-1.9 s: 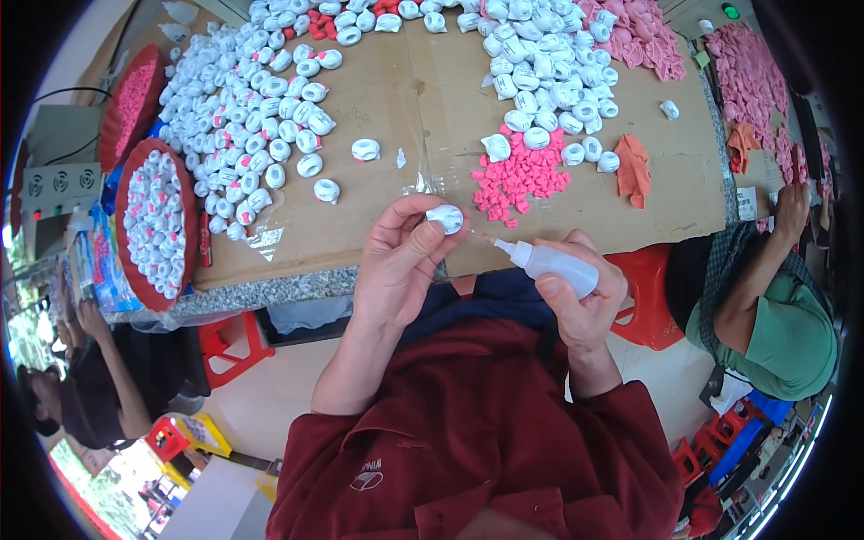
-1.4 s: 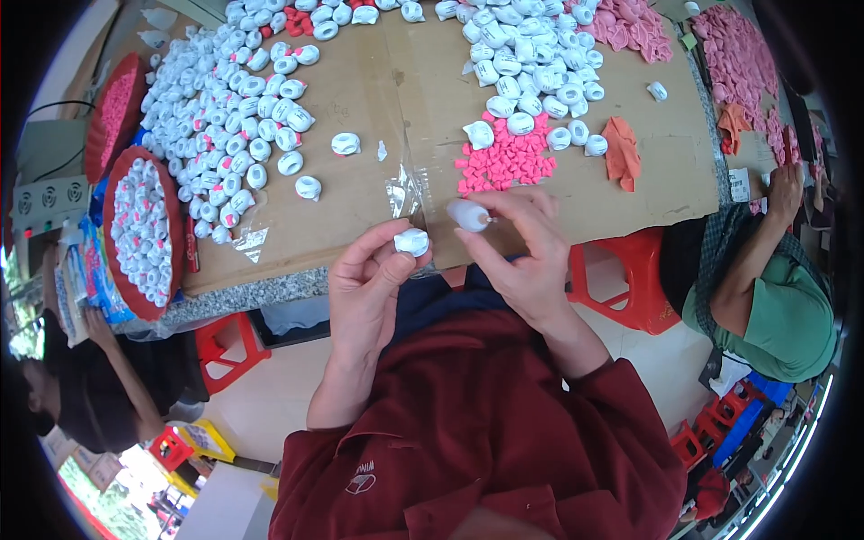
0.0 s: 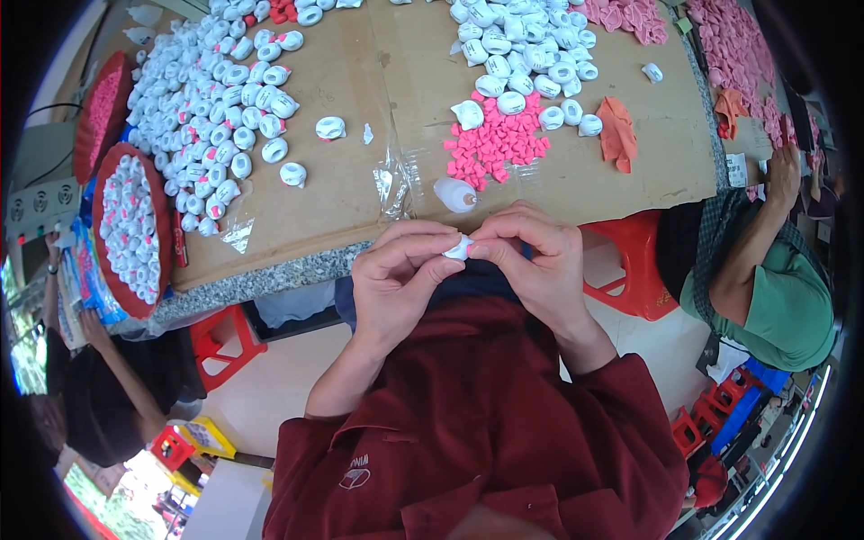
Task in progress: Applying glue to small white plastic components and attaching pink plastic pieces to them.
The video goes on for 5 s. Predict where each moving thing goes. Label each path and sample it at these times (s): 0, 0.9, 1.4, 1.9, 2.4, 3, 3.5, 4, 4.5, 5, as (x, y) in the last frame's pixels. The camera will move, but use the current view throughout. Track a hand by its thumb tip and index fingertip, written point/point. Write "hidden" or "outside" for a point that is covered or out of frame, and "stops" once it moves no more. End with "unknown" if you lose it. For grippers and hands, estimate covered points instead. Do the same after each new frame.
translucent glue bottle: (455, 194) (554, 209) (528, 228) (529, 227) (529, 210) (463, 193) stops
orange cloth: (617, 132) (617, 132) (617, 132) (617, 132) (617, 132) (614, 127) (477, 253) (587, 158) stops
white plastic component: (458, 248) (291, 136) stops
white plastic component: (467, 115) (447, 131) (420, 193) (423, 189) (410, 195) (418, 239) (451, 267) (455, 258) stops
small pink plastic piece: hidden hidden hidden hidden (493, 208) (493, 208) (493, 208) (493, 208) (495, 236) hidden
left hand: (454, 263)/(456, 241) (450, 148)/(453, 110) (420, 206)/(406, 149) (421, 202)/(406, 147) (418, 214)/(398, 159) (421, 257)/(398, 210) (463, 277)/(433, 222) (454, 275)/(444, 242) (453, 272)/(444, 241) (460, 275)/(449, 247)
right hand: (477, 248)/(480, 241) (531, 229)/(552, 184) (506, 246)/(517, 206) (509, 243)/(519, 205) (509, 229)/(524, 186) (612, 137)/(621, 118) (476, 253)/(489, 235) (564, 195)/(570, 179) (509, 239)/(506, 226) (486, 263)/(481, 250)

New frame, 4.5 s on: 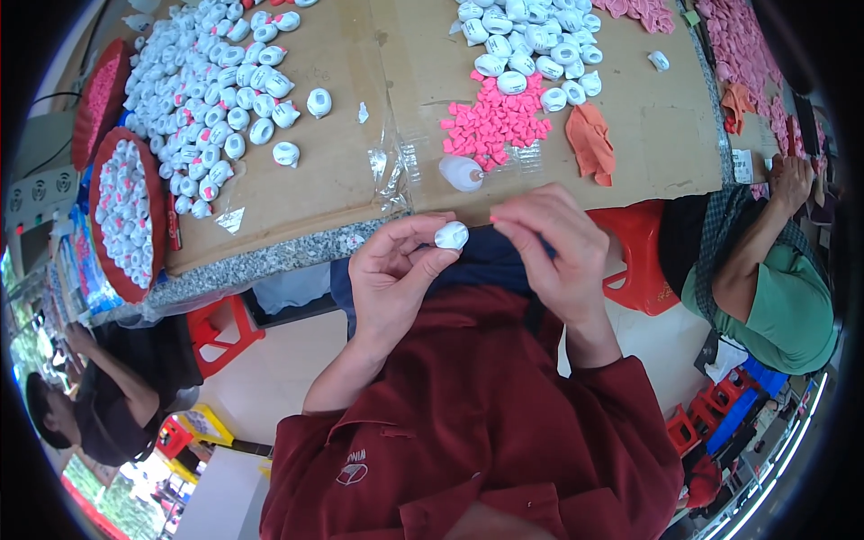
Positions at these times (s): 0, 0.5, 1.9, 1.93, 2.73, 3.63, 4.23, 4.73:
translucent glue bottle: (460, 173) (460, 173) (460, 173) (460, 173) (523, 186) (543, 223) (537, 221) (478, 178)
white plastic component: (451, 236) (454, 239) (452, 232) (452, 231) hidden (273, 148) stops
white plastic component: (490, 65) (490, 65) (490, 65) (490, 65) (490, 65) (428, 184) (425, 180) (412, 211)
small pink plastic piece: (493, 219) hidden (459, 239) (459, 240) hidden hidden hidden hidden
left hand: (449, 256)/(440, 223) (456, 260)/(444, 230) (452, 248)/(449, 213) (452, 248)/(448, 214) (353, 123)/(344, 103) (426, 199)/(423, 162) (424, 198)/(420, 167) (411, 228)/(404, 193)
right hand: (507, 222)/(504, 208) (483, 247)/(478, 233) (475, 243)/(475, 229) (473, 242)/(473, 229) (499, 198)/(515, 165) (524, 241)/(528, 200) (521, 236)/(525, 201) (476, 200)/(486, 160)

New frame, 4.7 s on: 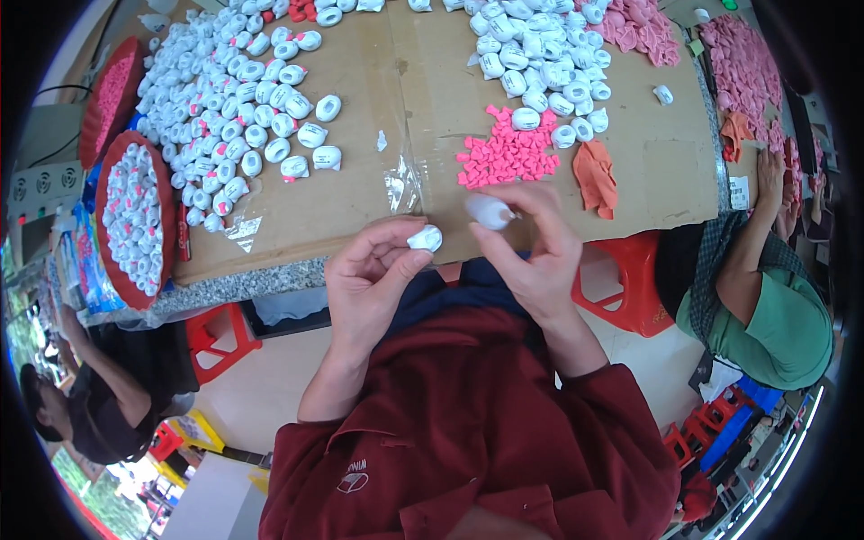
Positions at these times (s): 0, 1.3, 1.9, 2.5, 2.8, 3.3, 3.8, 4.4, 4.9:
translucent glue bottle: (489, 211) (471, 203) (471, 203) (558, 219) (573, 231) (550, 242) (549, 243) (470, 211) (468, 210)
white plastic component: (425, 239) (472, 259) (448, 242) (348, 105) stops
white plastic component: (525, 119) (525, 119) (525, 119) (523, 111) (470, 147) (439, 196) (438, 195) (425, 238) (451, 249)
left hand: (422, 254)/(417, 221) (469, 274)/(465, 246) (435, 253)/(439, 235) (523, 126)/(522, 98) (444, 134)/(471, 124) (443, 212)/(436, 175) (444, 212)/(438, 175) (424, 255)/(416, 222) (445, 264)/(443, 231)
right hand: (485, 229)/(497, 193) (503, 263)/(500, 249) (480, 259)/(486, 248) (537, 233)/(568, 196) (547, 247)/(571, 206) (523, 258)/(538, 216) (525, 256)/(537, 217) (476, 230)/(485, 197) (516, 204)/(522, 191)

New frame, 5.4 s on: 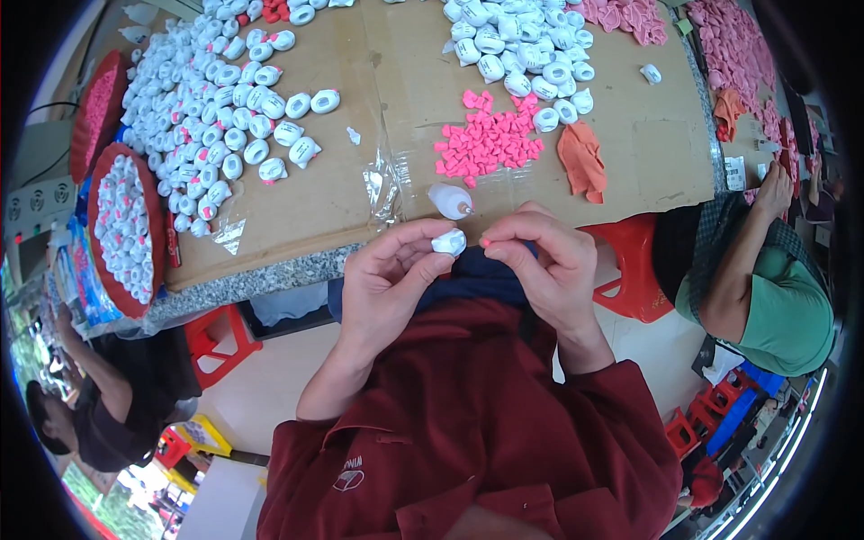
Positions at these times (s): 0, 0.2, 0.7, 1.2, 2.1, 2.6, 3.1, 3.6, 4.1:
translucent glue bottle: (450, 200) (450, 200) (450, 200) (450, 200) (466, 198) (502, 202) (522, 243) stops
white plastic component: (450, 243) (456, 247) (457, 258) (279, 159) stops
white plastic component: hidden hidden hidden hidden hidden (383, 127) (396, 210) stops
small pink plastic piece: (485, 243) (472, 253) (470, 254) hidden hidden hidden hidden hidden hidden
left hand: (443, 258)/(444, 221) (448, 260)/(452, 227) (455, 264)/(463, 235) (368, 163)/(369, 132) (430, 65)/(434, 41) (386, 145)/(377, 103) (400, 225)/(378, 166) (407, 225)/(383, 165) (407, 224)/(386, 168)
right hand: (493, 247)/(496, 231) (479, 258)/(486, 229) (474, 252)/(480, 245) (452, 223)/(476, 181) (458, 212)/(477, 184) (477, 213)/(501, 178) (499, 264)/(511, 216) stops

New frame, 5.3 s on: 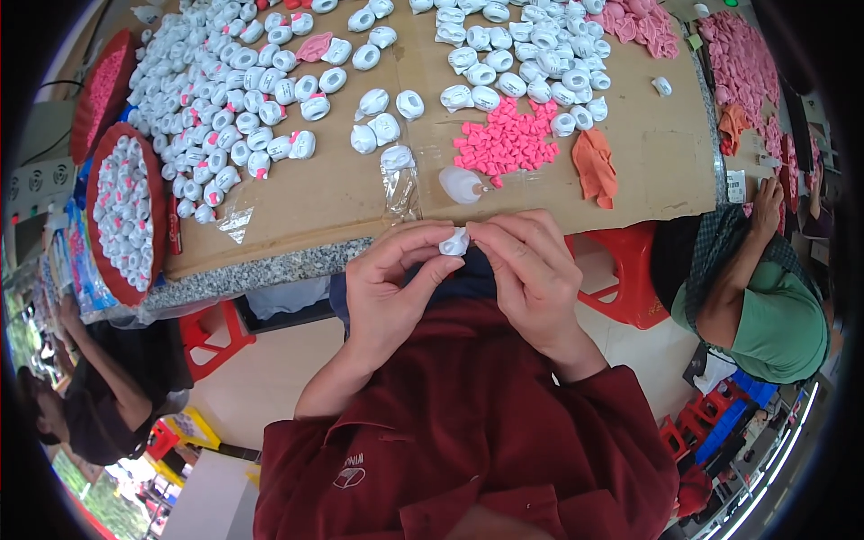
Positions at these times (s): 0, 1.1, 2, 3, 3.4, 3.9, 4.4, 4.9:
translucent glue bottle: (460, 185) (460, 185) (460, 185) (528, 240) (527, 236) (475, 196) (463, 191) (463, 191)
white plastic component: (455, 243) (451, 247) (336, 147) (327, 125) stops
white plastic component: (397, 159) (397, 159) (397, 159) (416, 200) (410, 197) (417, 223) (431, 236) (447, 234)
left hand: (450, 261)/(446, 226) (443, 255)/(451, 226) (371, 176)/(369, 145) (406, 213)/(411, 177) (400, 211)/(404, 176) (412, 242)/(407, 204) (426, 256)/(423, 217) (443, 255)/(441, 218)
right hand: (486, 242)/(480, 226) (473, 253)/(473, 238) (466, 211)/(489, 178) (502, 258)/(512, 217) (503, 253)/(512, 214) (476, 216)/(485, 180) (525, 195)/(529, 185) (516, 196)/(515, 186)

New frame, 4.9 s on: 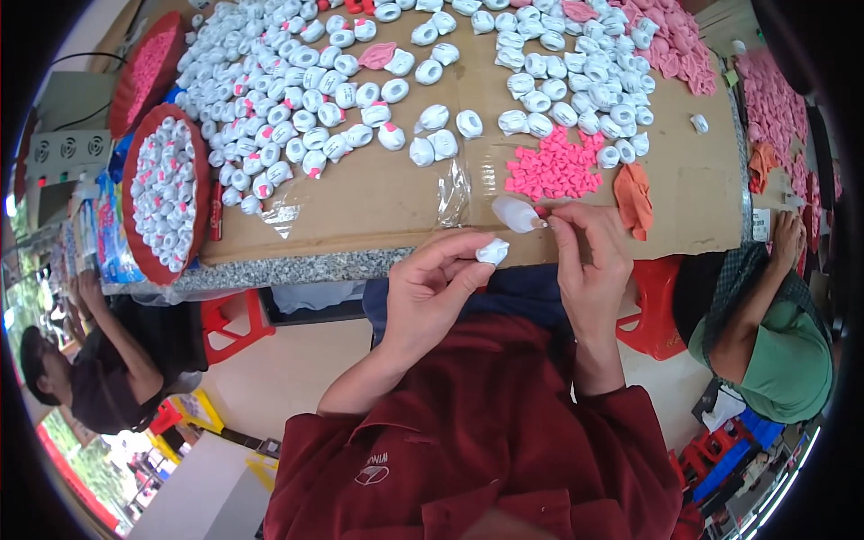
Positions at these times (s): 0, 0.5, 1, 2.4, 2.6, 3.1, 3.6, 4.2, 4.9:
translucent glue bottle: (514, 213) (514, 213) (514, 213) (568, 237) (568, 242) (571, 257) (561, 254) (522, 219) (501, 209)
white plastic component: (493, 251) (495, 249) (507, 261) hidden hidden (376, 182) stops
white plastic component: (421, 151) (421, 151) (421, 151) (387, 160) (393, 158) (446, 211) (454, 213) (450, 234) (478, 248)
small pink plastic piece: (541, 211) (541, 229) (517, 266) hidden hidden hidden hidden hidden hidden
left hand: (485, 270)/(487, 235) (487, 266)/(490, 233) (497, 274)/(505, 248) (407, 178)/(402, 155) (406, 177)/(409, 154) (449, 227)/(434, 173) (456, 230)/(429, 162) (449, 253)/(446, 218) (469, 266)/(467, 233)
right hand: (558, 220)/(559, 210) (549, 234)/(552, 224) (527, 265)/(534, 257) (550, 250)/(567, 209) (548, 258)/(566, 215) (542, 273)/(557, 229) (539, 266)/(546, 228) (519, 237)/(532, 202) (539, 211)/(542, 192)

